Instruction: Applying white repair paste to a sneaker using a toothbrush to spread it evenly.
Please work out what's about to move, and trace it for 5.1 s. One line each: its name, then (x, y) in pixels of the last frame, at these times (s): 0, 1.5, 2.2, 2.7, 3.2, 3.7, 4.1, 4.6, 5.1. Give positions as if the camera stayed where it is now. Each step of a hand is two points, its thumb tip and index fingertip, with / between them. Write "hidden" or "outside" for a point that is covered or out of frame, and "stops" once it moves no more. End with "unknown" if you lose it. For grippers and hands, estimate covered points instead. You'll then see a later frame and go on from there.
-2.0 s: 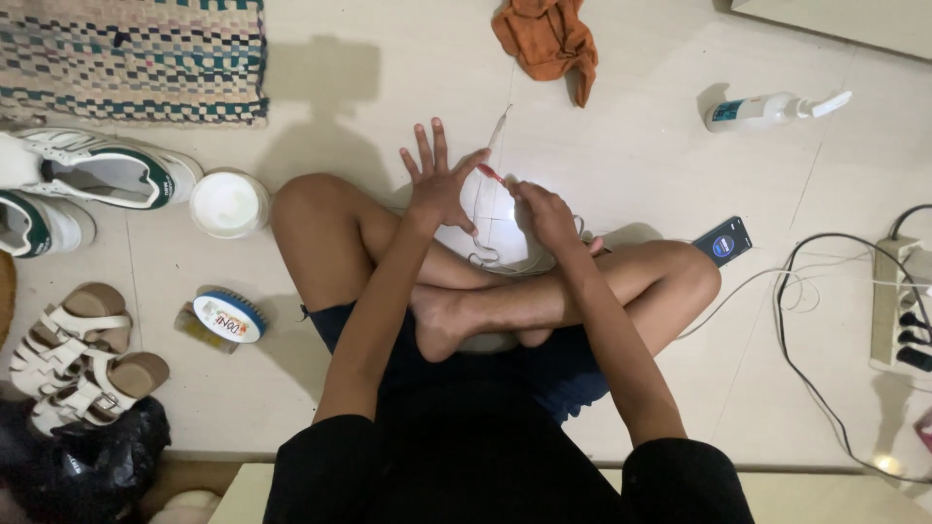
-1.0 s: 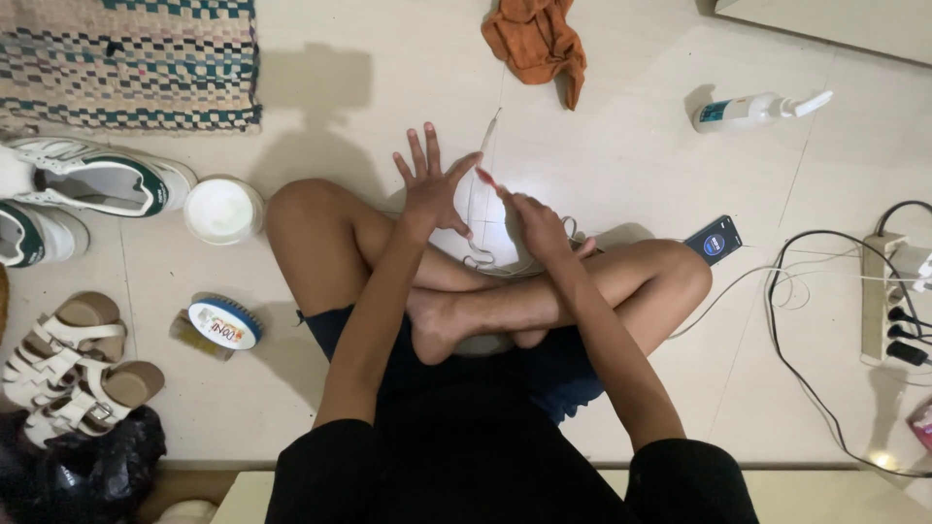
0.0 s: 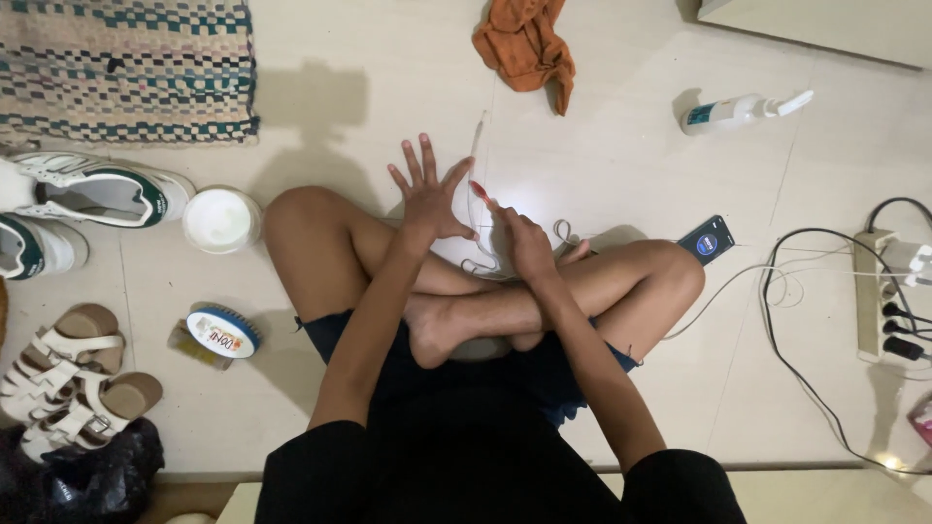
right hand: (508, 225)/(495, 214) (503, 218)/(501, 225) (499, 218)/(495, 224) (493, 217)/(492, 223) (487, 201)/(485, 204) (490, 216)/(489, 222) (484, 196)/(481, 203) (488, 215)/(485, 225) (487, 198)/(479, 212)

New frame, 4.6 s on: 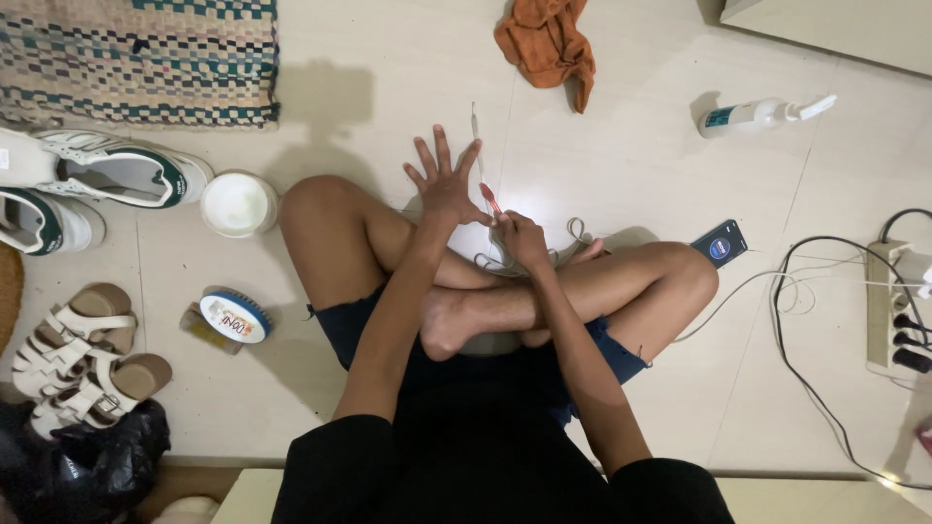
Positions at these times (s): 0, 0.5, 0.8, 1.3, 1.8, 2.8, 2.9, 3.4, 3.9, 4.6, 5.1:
red toothbrush: (497, 208) (493, 189) (499, 210) (495, 189) (501, 204) (496, 186) (496, 186) (493, 189) (498, 208) stops
right hand: (502, 211)/(498, 221) (501, 194)/(493, 208) (509, 212)/(502, 227) (502, 192)/(494, 203) (509, 208)/(501, 219) (500, 189)/(497, 192) (502, 190)/(497, 199) (504, 194)/(495, 207) (505, 211)/(501, 221) (506, 209)/(500, 218) (504, 209)/(500, 211)

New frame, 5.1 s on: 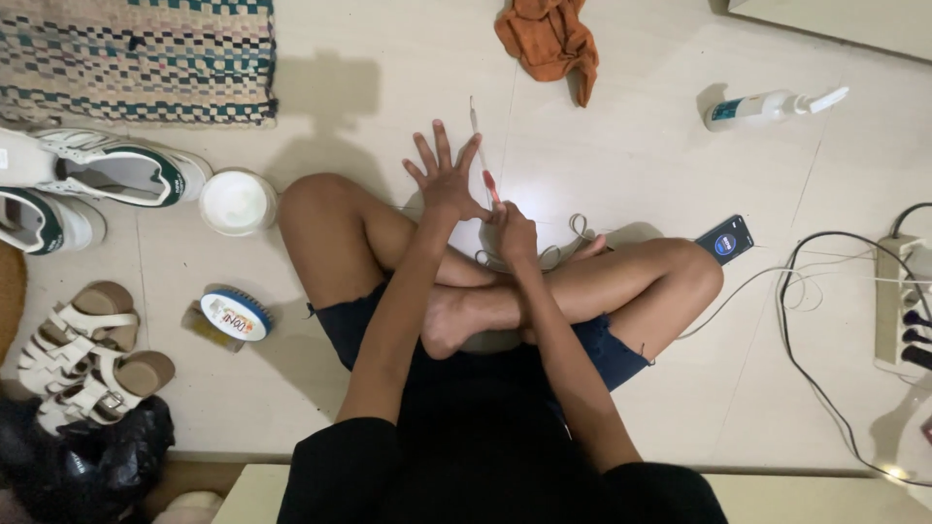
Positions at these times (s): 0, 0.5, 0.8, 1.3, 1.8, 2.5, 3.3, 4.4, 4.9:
red toothbrush: (497, 196) (494, 190) (496, 196) (494, 182) (495, 193) (507, 171) (508, 188) (506, 165) (508, 174)
right hand: (504, 205)/(501, 207) (504, 197)/(498, 206) (505, 202)/(500, 211) (499, 189)/(498, 196) (501, 195)/(499, 200) (512, 171)/(515, 176) (510, 188)/(515, 194) (511, 165)/(513, 166) (514, 174)/(519, 175)

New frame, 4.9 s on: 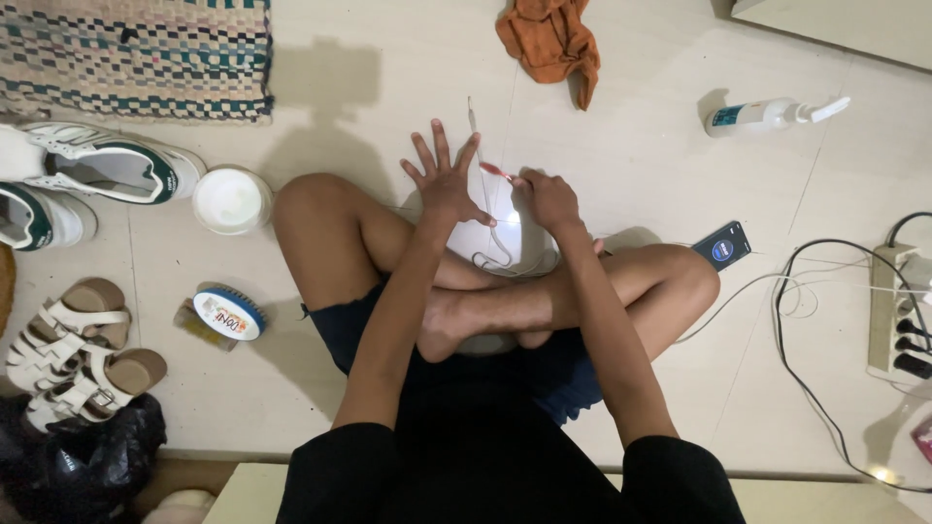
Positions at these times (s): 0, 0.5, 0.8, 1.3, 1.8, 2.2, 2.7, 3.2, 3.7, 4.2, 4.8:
red toothbrush: (507, 176) (509, 188) (506, 160) (506, 193) (502, 183) (500, 170) (505, 187) (501, 205) (500, 201) (512, 213) (509, 211)
right hand: (512, 177)/(517, 178) (514, 194)/(523, 195) (509, 163)/(520, 164) (511, 196)/(520, 197) (507, 188)/(516, 190) (504, 173)/(512, 177) (510, 191)/(518, 194) (509, 213)/(515, 218) (507, 207)/(512, 213) (523, 217)/(529, 217) (520, 214)/(523, 215)

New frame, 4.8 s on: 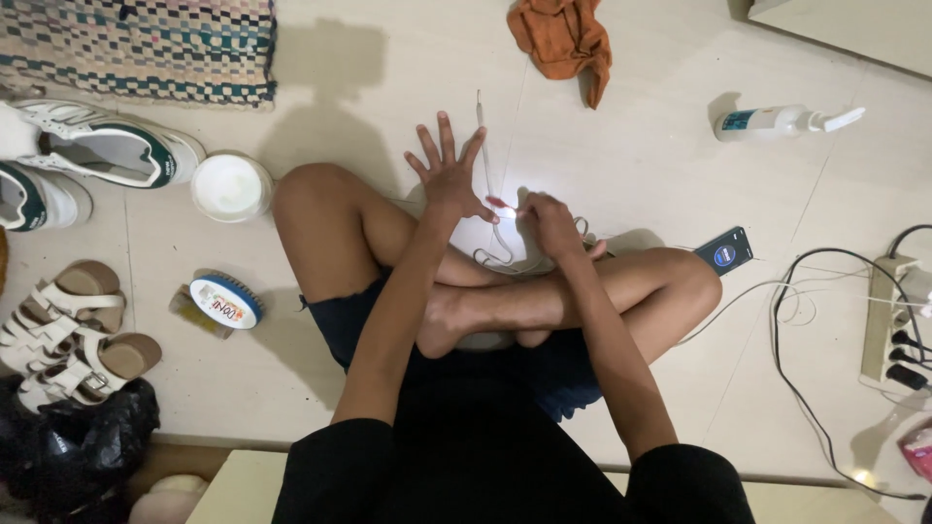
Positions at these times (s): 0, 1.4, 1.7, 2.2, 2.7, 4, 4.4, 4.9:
red toothbrush: (513, 208) (490, 197) (498, 201) (508, 205) (505, 204) (500, 197) (503, 189) (498, 182)
right hand: (523, 212)/(526, 213) (495, 203)/(497, 209) (504, 206)/(509, 214) (521, 223)/(519, 232) (519, 216)/(516, 233) (510, 207)/(506, 213) (513, 200)/(510, 201) (509, 189)/(506, 190)

